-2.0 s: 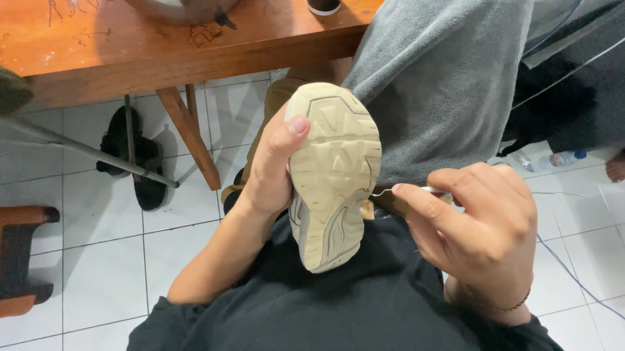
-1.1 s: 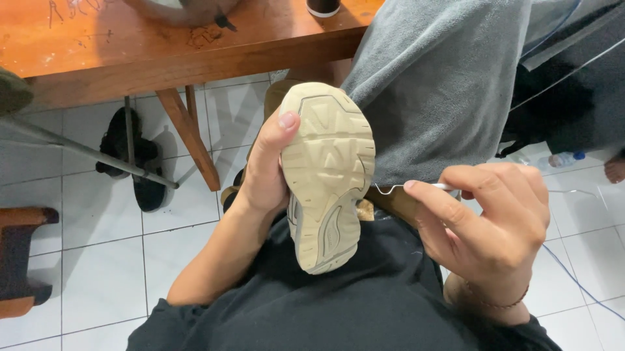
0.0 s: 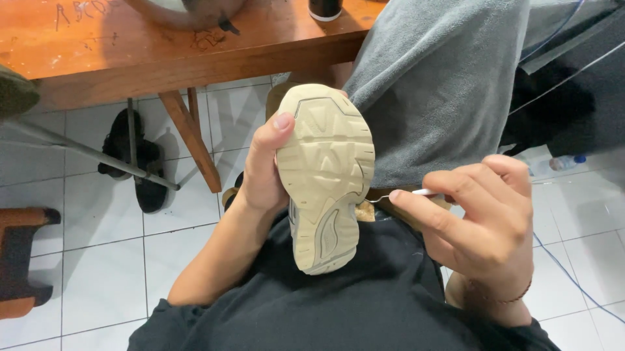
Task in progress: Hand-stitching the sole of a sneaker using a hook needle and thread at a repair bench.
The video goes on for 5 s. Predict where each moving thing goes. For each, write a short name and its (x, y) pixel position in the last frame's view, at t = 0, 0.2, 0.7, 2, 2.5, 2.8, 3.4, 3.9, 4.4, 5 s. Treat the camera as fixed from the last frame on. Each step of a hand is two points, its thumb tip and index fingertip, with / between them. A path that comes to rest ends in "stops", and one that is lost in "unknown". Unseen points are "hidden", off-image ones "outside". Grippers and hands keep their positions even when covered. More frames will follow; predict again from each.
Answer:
right hand: (415, 189)/(395, 200) (409, 186)/(392, 200) (404, 186)/(392, 195) (402, 183)/(389, 191) (412, 185)/(391, 195) (415, 185)/(388, 195) (415, 187)/(392, 196) (414, 186)/(386, 196) (402, 185)/(392, 192) (402, 183)/(388, 193)

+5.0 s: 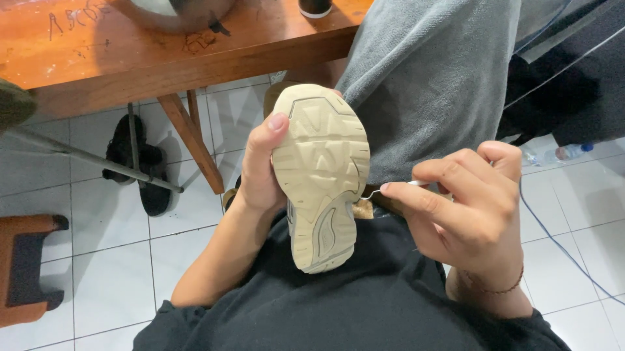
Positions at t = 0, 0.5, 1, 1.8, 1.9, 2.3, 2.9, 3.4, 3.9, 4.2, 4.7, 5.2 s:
metal hook needle tool: (416, 183) (430, 180) (494, 121) (425, 189) (424, 189) (420, 191) (420, 189) (419, 189) (420, 190) (418, 191) (418, 189) (414, 193)
right hand: (399, 179)/(386, 190) (402, 182)/(398, 186) (504, 129)/(479, 121) (404, 181)/(391, 195) (404, 182)/(390, 194) (407, 185)/(388, 195) (406, 182)/(388, 194) (407, 182)/(387, 194) (407, 182)/(388, 194) (406, 183)/(387, 196) (405, 181)/(388, 196) (409, 191)/(380, 199)

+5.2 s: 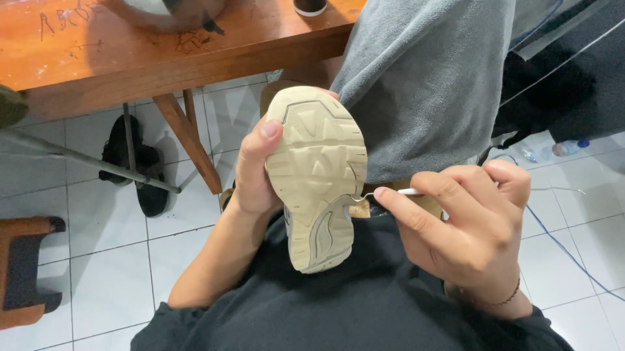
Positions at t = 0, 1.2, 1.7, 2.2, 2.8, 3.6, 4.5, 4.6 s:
metal hook needle tool: (410, 191) (414, 192) (420, 191) (459, 136) (445, 175) (415, 194) (420, 192) (421, 192)
right hand: (405, 189)/(377, 198) (403, 189)/(381, 197) (403, 186)/(387, 195) (462, 135)/(439, 135) (432, 165)/(411, 176) (405, 192)/(383, 197) (414, 186)/(387, 196) (413, 186)/(389, 197)

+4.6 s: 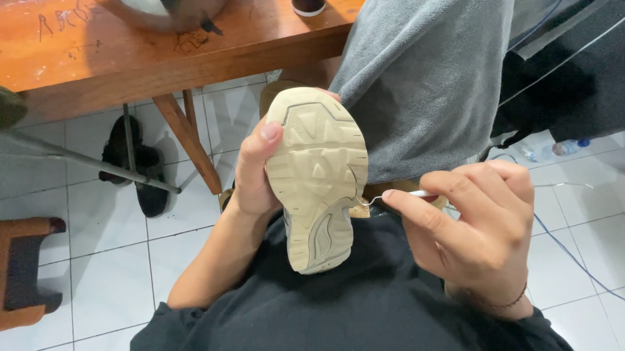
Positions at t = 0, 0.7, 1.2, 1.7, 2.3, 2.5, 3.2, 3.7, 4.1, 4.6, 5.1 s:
metal hook needle tool: (420, 193) (416, 193) (415, 193) (476, 115) (443, 158) (419, 183) (411, 190) (418, 185) (417, 190) (438, 179) (473, 118)
right hand: (411, 186)/(387, 198) (411, 183)/(385, 196) (405, 187)/(384, 198) (480, 118)/(457, 114) (438, 151)/(421, 157) (394, 183)/(389, 187) (391, 188)/(378, 194) (400, 179)/(385, 190) (400, 183)/(387, 194) (406, 174)/(403, 178) (475, 129)/(454, 119)

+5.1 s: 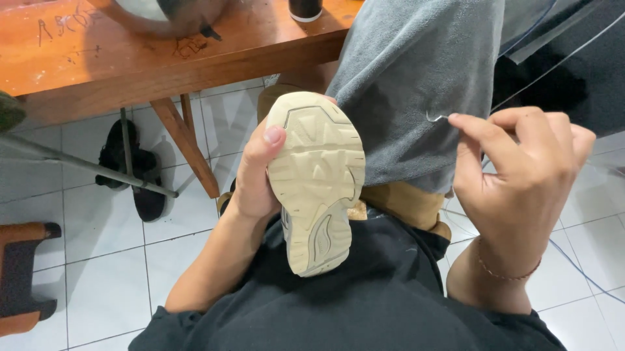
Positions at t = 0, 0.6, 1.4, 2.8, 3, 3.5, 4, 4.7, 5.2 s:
metal hook needle tool: (469, 122) (410, 192) (415, 190) (427, 182) (426, 180) (427, 178) (422, 178) (433, 178) (429, 175)
left hand: (280, 126)/(333, 109) (279, 126)/(333, 105) (283, 126)/(335, 105) (276, 129)/(338, 111) (277, 131)/(339, 111) (283, 134)/(341, 113) (285, 134)/(342, 114) (284, 138)/(343, 116) (287, 139)/(346, 118)
right hand: (471, 133)/(450, 123) (402, 189)/(381, 196) (400, 189)/(384, 196) (415, 177)/(392, 180) (408, 176)/(394, 178) (415, 174)/(394, 176) (418, 172)/(389, 175) (430, 169)/(400, 176) (424, 172)/(398, 173)

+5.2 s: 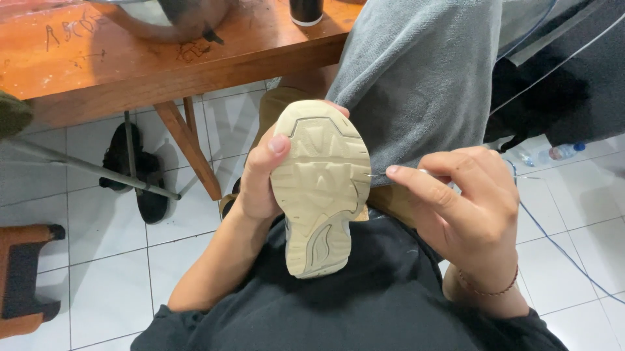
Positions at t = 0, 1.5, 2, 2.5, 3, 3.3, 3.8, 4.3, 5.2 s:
metal hook needle tool: (424, 172) (405, 193) (401, 196) (405, 194) (404, 194) (404, 194) (396, 210) (471, 130) (410, 193)
right hand: (419, 169)/(394, 170) (396, 192)/(377, 201) (392, 195)/(375, 203) (395, 193)/(378, 201) (398, 191)/(377, 202) (396, 195)/(376, 203) (384, 217)/(372, 219) (470, 134)/(449, 130) (397, 190)/(381, 201)

